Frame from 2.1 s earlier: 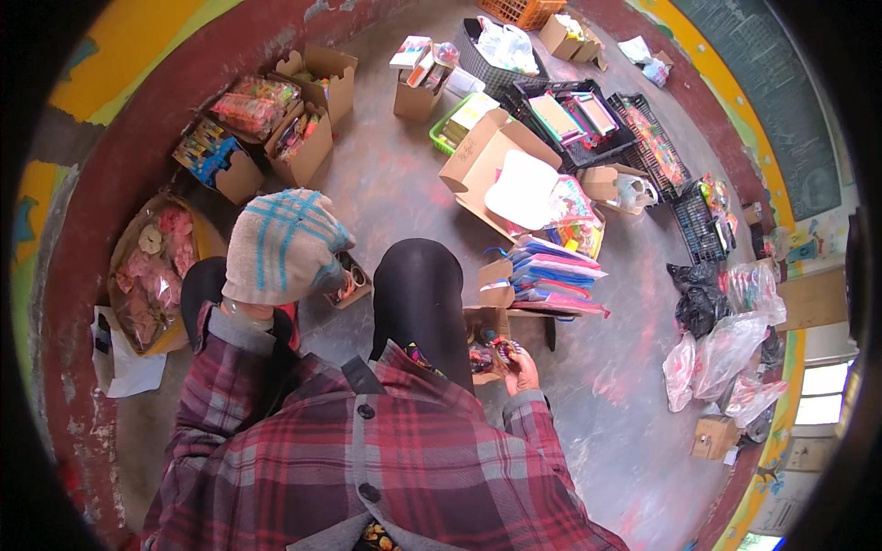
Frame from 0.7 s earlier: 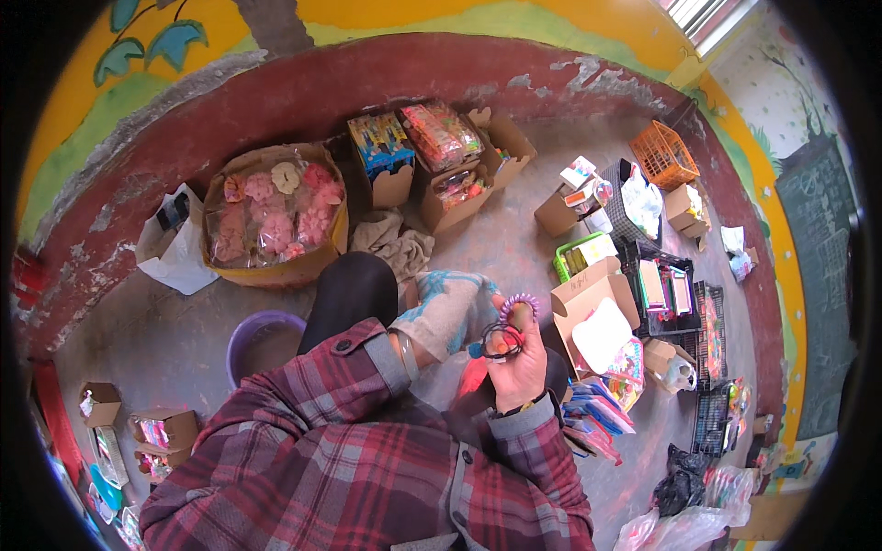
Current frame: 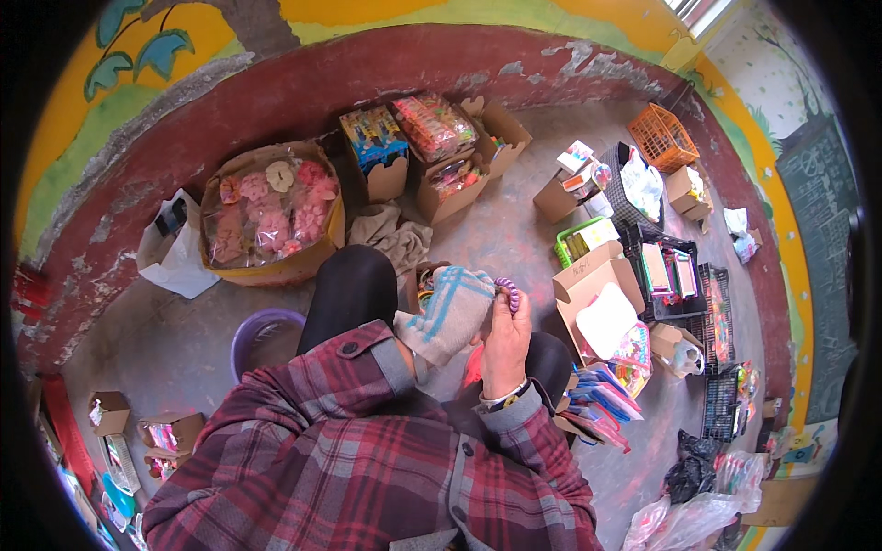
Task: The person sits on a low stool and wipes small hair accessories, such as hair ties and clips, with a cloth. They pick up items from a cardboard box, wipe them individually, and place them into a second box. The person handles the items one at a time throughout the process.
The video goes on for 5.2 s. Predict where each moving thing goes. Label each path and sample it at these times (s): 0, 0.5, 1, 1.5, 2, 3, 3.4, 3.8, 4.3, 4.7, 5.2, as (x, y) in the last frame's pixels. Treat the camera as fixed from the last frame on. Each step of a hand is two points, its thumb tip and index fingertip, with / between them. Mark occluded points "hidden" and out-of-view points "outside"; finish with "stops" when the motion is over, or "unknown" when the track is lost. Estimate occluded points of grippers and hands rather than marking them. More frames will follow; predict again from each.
beige cloth with blue stripes: (448, 313) (446, 313) (417, 265) (395, 252) (406, 261) (457, 292) (453, 292) (438, 288) (435, 288) (483, 316) (452, 298)
bunch of hair ties with purple coil: (506, 296) (512, 309) (521, 306) (450, 314) hidden hidden hidden hidden hidden hidden hidden
yellow and pink hair ties: hidden hidden hidden hidden hidden hidden hidden (493, 437) (537, 441) (580, 373) (475, 316)
left hand: (494, 301)/(484, 305) (469, 271)/(484, 286) (436, 232)/(451, 244) (395, 212)/(418, 217) (413, 230)/(433, 239) (476, 305)/(473, 296) (480, 308)/(480, 298) (464, 298)/(468, 289) (464, 298)/(471, 288) (515, 329)/(519, 321) (463, 271)/(487, 282)
right hand: (502, 294)/(495, 288) (527, 304)/(523, 296) (542, 299)/(537, 293) (469, 315)/(473, 311) (615, 360)/(605, 351) (483, 439)/(495, 433) (487, 436)/(489, 434) (495, 441)/(496, 441) (546, 444)/(544, 435) (595, 382)/(590, 364) (489, 323)/(487, 313)

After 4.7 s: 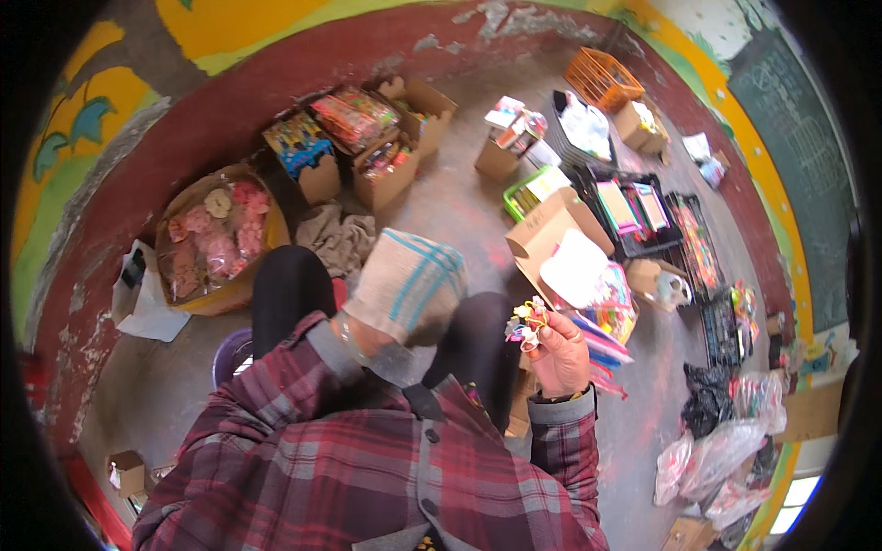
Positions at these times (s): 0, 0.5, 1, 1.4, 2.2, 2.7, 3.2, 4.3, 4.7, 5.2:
beige cloth with blue stripes: (408, 285) (374, 275) (362, 280) (370, 289) (403, 258) (459, 264) (416, 274) (376, 284) (363, 265) (287, 208)
yellow and pink hair ties: (528, 324) (403, 288) (375, 287) hidden hidden hidden hidden (412, 284) (422, 276) (404, 276)
left hand: (445, 292)/(448, 283) (378, 245)/(406, 250) (379, 246)/(388, 261) (381, 248)/(388, 264) (438, 288)/(432, 277) (486, 307)/(495, 266) (405, 278)/(430, 269) (426, 291)/(432, 262) (413, 267)/(417, 250) (307, 173)/(315, 165)
right hand: (547, 330)/(537, 312) (418, 292)/(415, 282) (392, 299)/(386, 270) (425, 289)/(432, 268) (454, 277)/(428, 259) (500, 279)/(475, 256) (404, 293)/(413, 282) (417, 298)/(423, 272) (429, 282)/(427, 271) (404, 275)/(407, 276)

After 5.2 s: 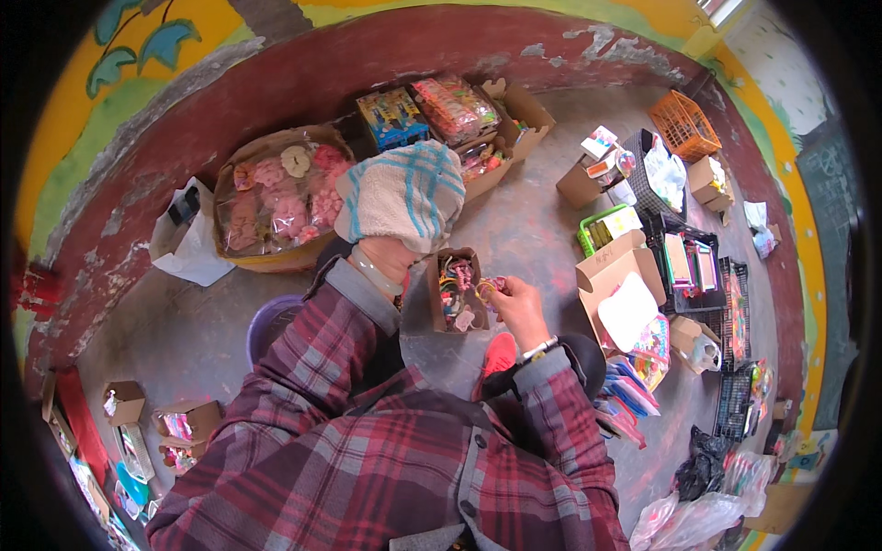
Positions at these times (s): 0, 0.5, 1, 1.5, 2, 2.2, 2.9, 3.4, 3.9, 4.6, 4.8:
beige cloth with blue stripes: (402, 196) (422, 204) (425, 212) (437, 216) (431, 219) (437, 219) (502, 287) (493, 316) (478, 305) stops
bunch of thin black hair ties: hidden hidden hidden hidden hidden (504, 432) (599, 418) (527, 339) (513, 344) stops
left hand: (436, 166)/(444, 160) (450, 185)/(454, 170) (418, 213)/(420, 187) (417, 217)/(420, 188) (412, 218)/(416, 199) (427, 219)/(432, 203) (541, 306)/(549, 306) (525, 333)/(527, 319) (508, 303)/(502, 307) (510, 298)/(509, 301) (495, 281)/(501, 299)
right hand: (490, 289)/(491, 290) (562, 300)/(552, 288) (577, 451)/(572, 447) (515, 425)/(517, 430) (506, 424)/(503, 429) (511, 432)/(508, 433) (612, 426)/(610, 415) (547, 338)/(542, 326) (536, 339)/(529, 328) (522, 335)/(519, 313) (530, 336)/(524, 318)

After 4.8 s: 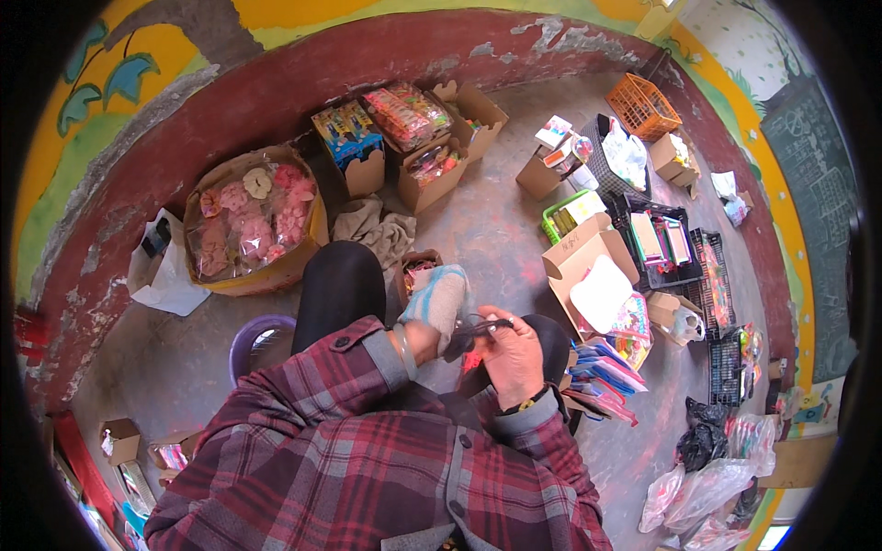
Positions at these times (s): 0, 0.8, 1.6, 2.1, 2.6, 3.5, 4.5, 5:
beige cloth with blue stripes: (438, 302) (441, 304) (395, 244) (370, 237) (403, 253) (472, 268) (452, 268) (455, 271)
left hand: (453, 275)/(462, 293) (485, 310)/(474, 289) (406, 203)/(421, 220) (368, 195)/(389, 207) (417, 213)/(430, 232) (479, 227)/(494, 248) (463, 230)/(481, 253) (459, 231)/(486, 258)
right hand: (493, 324)/(485, 307) (470, 324)/(482, 288) (492, 317)/(485, 303) (459, 290)/(458, 276) (607, 398)/(603, 388) (511, 431)/(513, 422) (529, 426)/(530, 426) (493, 426)/(492, 421)

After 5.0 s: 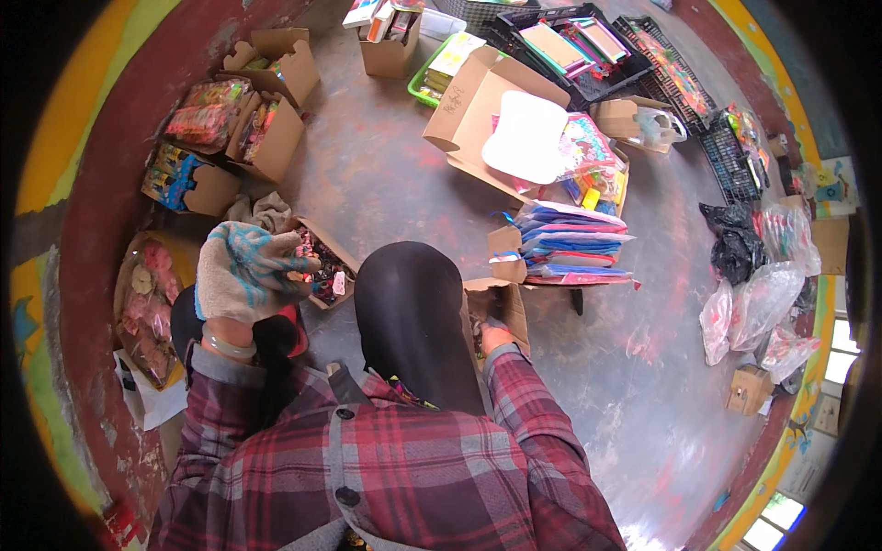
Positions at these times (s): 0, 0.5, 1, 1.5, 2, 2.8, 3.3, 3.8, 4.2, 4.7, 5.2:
beige cloth with blue stripes: (249, 271) (246, 273) (248, 274) (248, 272) (271, 300) (277, 329) (265, 319) (270, 318) (272, 320) (141, 320) (139, 316)
dark hair ties with pink charm: hidden hidden (482, 326) (510, 332) (526, 329) (325, 290) (321, 290) (336, 302) (343, 299) (335, 281) (308, 248)
left hand: (232, 225)/(272, 231) (230, 225)/(256, 233) (235, 228)/(262, 233) (237, 225)/(266, 233) (276, 247)/(293, 259) (308, 316)/(301, 292) (291, 304)/(280, 287) (294, 305)/(289, 272) (274, 287)/(299, 281) (116, 296)/(144, 285) (115, 289)/(130, 283)
right hand: (485, 340)/(484, 333) (497, 334)/(498, 332) (478, 331)/(492, 325) (504, 331)/(506, 329) (519, 340)/(523, 309) (313, 299)/(315, 275) (320, 317)/(313, 288) (339, 325)/(331, 278) (352, 317)/(345, 295) (343, 294)/(334, 275) (313, 255)/(309, 236)

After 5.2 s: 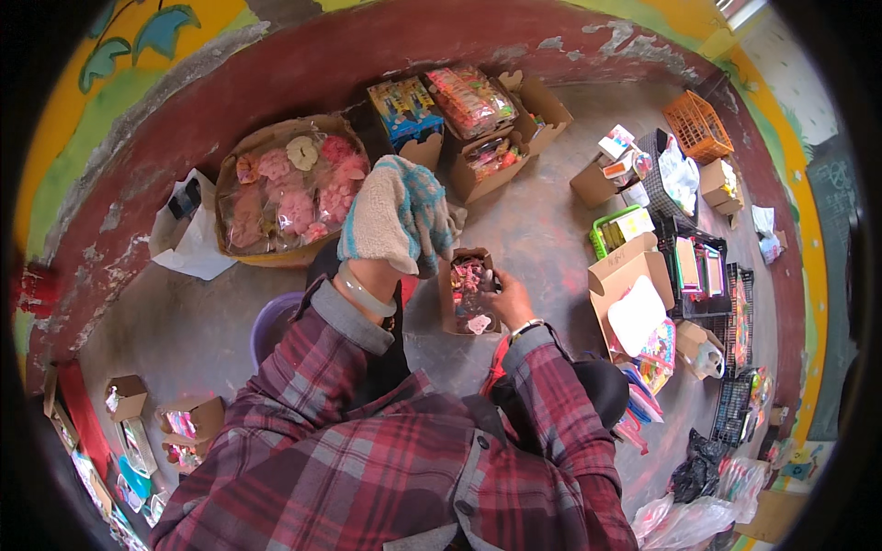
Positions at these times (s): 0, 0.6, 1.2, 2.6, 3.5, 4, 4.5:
beige cloth with blue stripes: (394, 218) (401, 227) (412, 232) (553, 287) (549, 290) (527, 285) (504, 299)
pink and white beaded hair accessory: hidden hidden hidden (538, 434) (522, 426) (568, 437) (642, 418)
left hand: (391, 167)/(421, 187) (416, 187)/(428, 201) (447, 249)/(451, 208) (549, 301)/(552, 292) (569, 318)/(571, 287) (550, 318)/(560, 296) (537, 308)/(543, 304)
right hand: (489, 292)/(493, 275) (465, 326)/(467, 324) (459, 295)/(462, 296) (554, 472)/(550, 467) (518, 436)/(517, 435) (561, 449)/(567, 436) (634, 433)/(650, 410)

